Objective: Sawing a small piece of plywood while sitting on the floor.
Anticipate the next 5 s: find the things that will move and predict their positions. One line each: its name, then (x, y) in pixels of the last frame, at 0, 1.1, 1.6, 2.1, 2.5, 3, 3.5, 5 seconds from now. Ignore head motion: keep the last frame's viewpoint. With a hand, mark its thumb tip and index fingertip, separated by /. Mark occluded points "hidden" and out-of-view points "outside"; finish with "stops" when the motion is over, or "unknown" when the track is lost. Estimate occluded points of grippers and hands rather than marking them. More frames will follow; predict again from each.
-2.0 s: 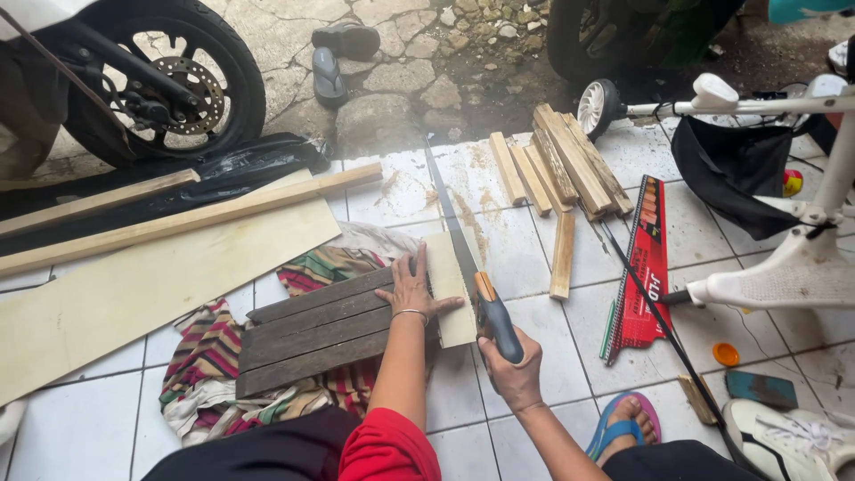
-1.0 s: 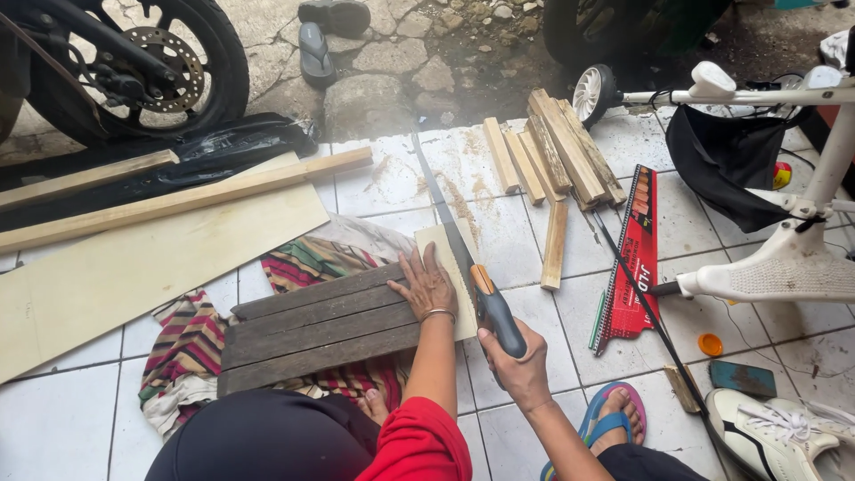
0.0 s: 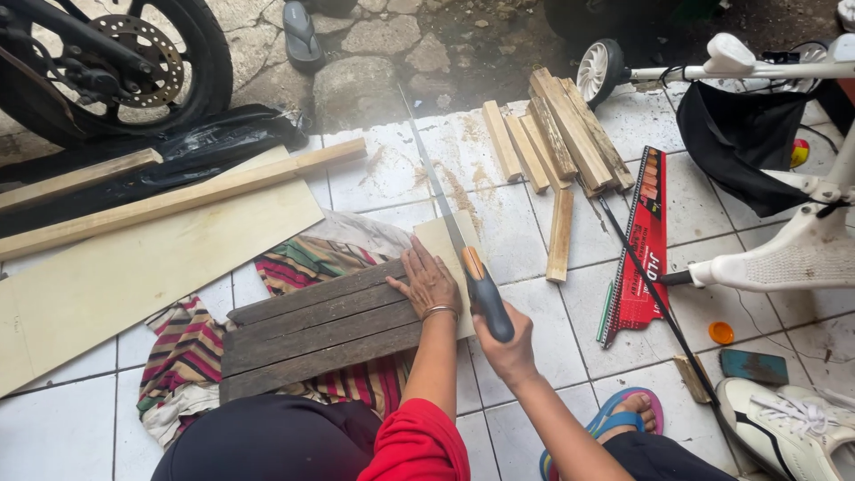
hand saw with black and orange handle: (456, 234) (479, 273) (473, 264) (461, 236) (471, 246) (470, 255) (478, 281) (490, 254)
small pale plywood piece: (450, 273) (461, 272) (460, 271) (458, 271) (465, 274) (463, 271) (464, 258) (467, 250)
left hand: (439, 259)/(415, 239) (442, 258)/(417, 237) (445, 259)/(419, 239) (447, 259)/(421, 238) (451, 259)/(425, 238) (450, 258)/(423, 239) (444, 252)/(417, 233) (453, 238)/(428, 235)
right hand: (478, 317)/(480, 311) (511, 371)/(506, 361) (502, 355)/(500, 348) (485, 324)/(486, 317) (498, 332)/(497, 331) (499, 344)/(496, 333) (500, 368)/(504, 368) (518, 344)/(520, 343)

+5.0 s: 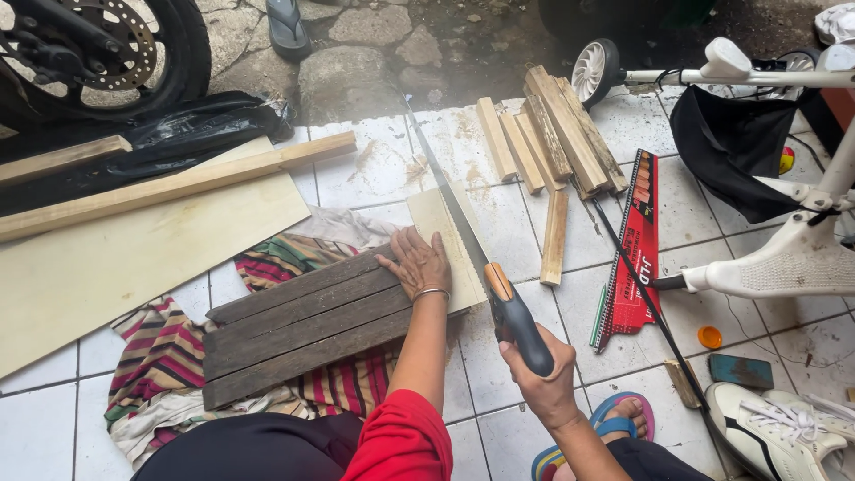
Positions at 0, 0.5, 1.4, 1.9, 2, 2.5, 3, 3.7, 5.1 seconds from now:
hand saw with black and orange handle: (477, 251) (469, 252) (453, 203) (462, 223) (464, 234) (459, 236) (461, 246) (441, 195) (435, 181)
right hand: (503, 342)/(506, 341) (491, 334)/(493, 332) (477, 275)/(484, 282) (486, 306)/(489, 308) (487, 313)/(490, 314) (484, 324)/(482, 314) (489, 335)/(488, 322) (461, 271)/(467, 272) (457, 260)/(459, 255)

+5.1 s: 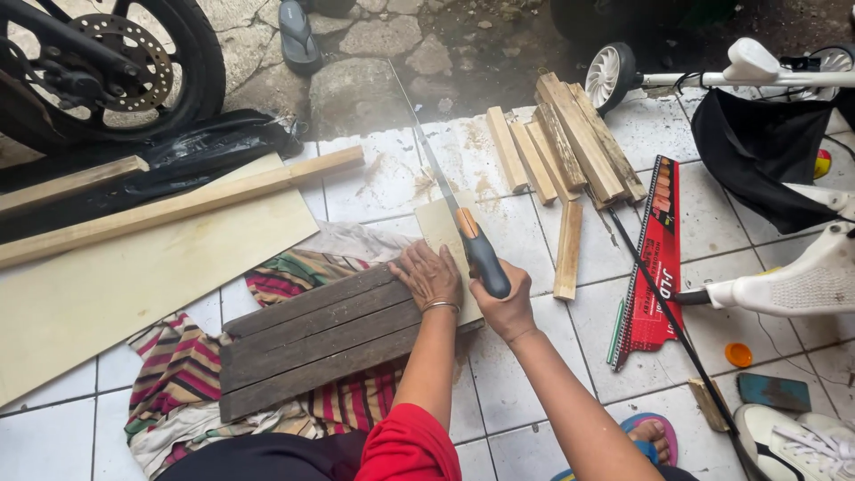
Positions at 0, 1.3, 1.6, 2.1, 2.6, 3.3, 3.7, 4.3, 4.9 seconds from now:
hand saw with black and orange handle: (452, 199) (466, 213) (473, 238) (460, 227) (461, 221) (479, 245) (459, 210) (477, 251) (470, 239)
left hand: (445, 247)/(425, 243) (444, 239)/(422, 241) (445, 242)/(425, 246) (446, 240)/(423, 240) (445, 242)/(422, 243) (443, 243)/(420, 240) (445, 243)/(421, 240) (445, 242)/(412, 227) (435, 235)/(410, 234)
right hand: (475, 280)/(477, 275) (495, 287)/(503, 295) (502, 321)/(502, 311) (487, 314)/(491, 310) (485, 301)/(486, 296) (506, 334)/(513, 338) (482, 294)/(488, 294) (502, 341)/(504, 333) (500, 318)/(504, 322)

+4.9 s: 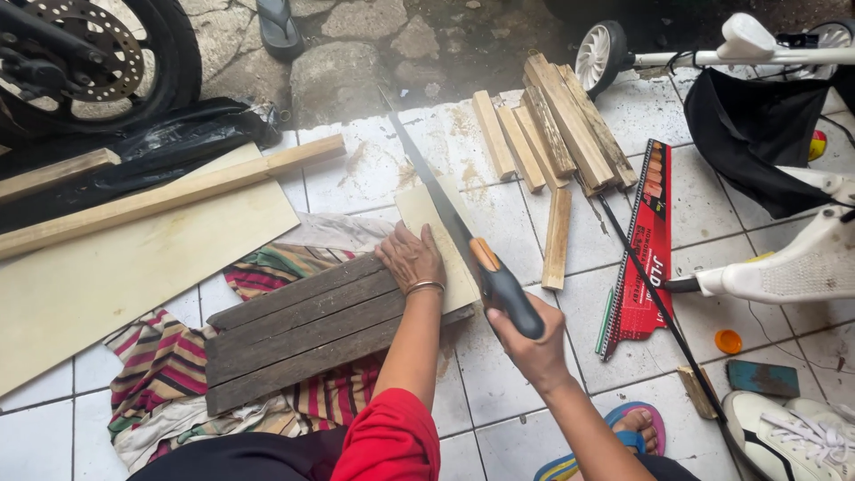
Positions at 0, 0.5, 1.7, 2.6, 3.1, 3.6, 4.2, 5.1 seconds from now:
hand saw with black and orange handle: (462, 232) (453, 225) (468, 254) (468, 240) (477, 246) (467, 234) (461, 225) (469, 236)
small pale plywood piece: (442, 244) (443, 247) (443, 242) (442, 235) (443, 221) stops
left hand: (429, 228)/(404, 227) (428, 230)/(401, 209) (427, 230)/(400, 210) (428, 225)/(393, 204) (424, 220)/(416, 230) stops
right hand: (493, 313)/(498, 316) (479, 302)/(483, 303) (501, 346)/(500, 338) (502, 331)/(505, 337) (513, 339)/(521, 343) (498, 327)/(501, 327) (486, 299)/(491, 298) (500, 323)/(502, 326)

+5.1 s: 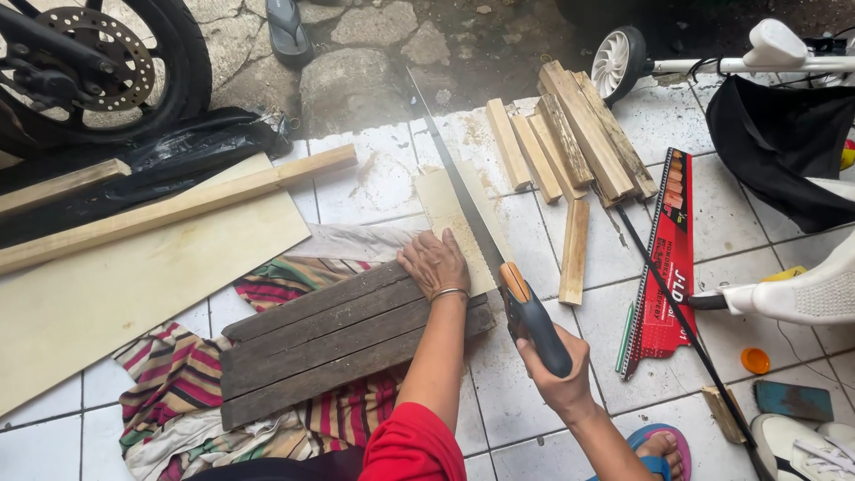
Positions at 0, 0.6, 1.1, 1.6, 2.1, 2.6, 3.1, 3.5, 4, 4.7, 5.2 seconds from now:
hand saw with black and orange handle: (490, 250) (486, 255) (489, 271) (495, 254) (483, 250) (486, 254) (489, 253) (495, 267) (477, 241) (468, 222) (483, 258)
right hand: (522, 339)/(524, 341) (518, 349)/(520, 351) (524, 371)/(524, 364) (532, 354)/(537, 362) (521, 348)/(521, 345) (522, 348)/(522, 348) (526, 354)/(524, 355) (530, 366)/(528, 363) (510, 331)/(513, 330) (496, 310)/(500, 312) (520, 354)/(519, 346)

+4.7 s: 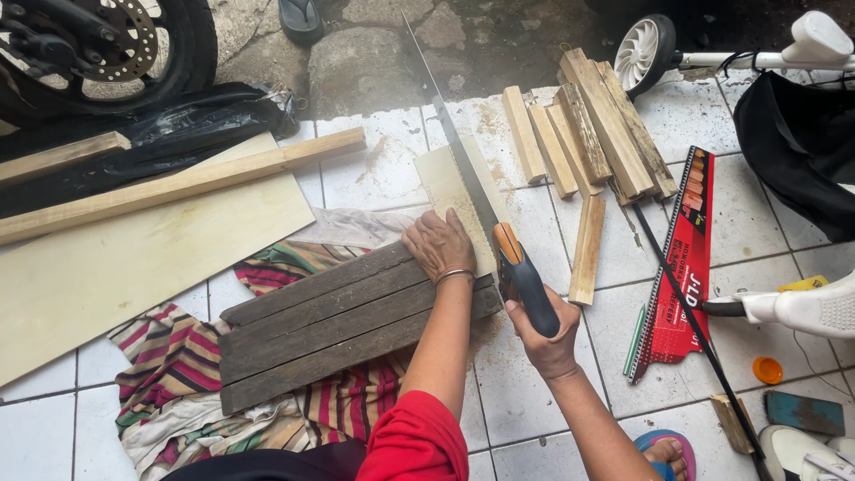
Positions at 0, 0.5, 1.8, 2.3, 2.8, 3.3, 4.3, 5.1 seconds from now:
hand saw with black and orange handle: (484, 207) (497, 245) (476, 189) (480, 199) (487, 207) (503, 237) (507, 232) (503, 239)
right hand: (510, 300)/(514, 302) (533, 346)/(533, 338) (507, 283)/(511, 283) (510, 296)/(515, 296) (515, 305)/(519, 308) (531, 338)/(535, 329) (539, 331)/(542, 334) (530, 342)/(532, 342)

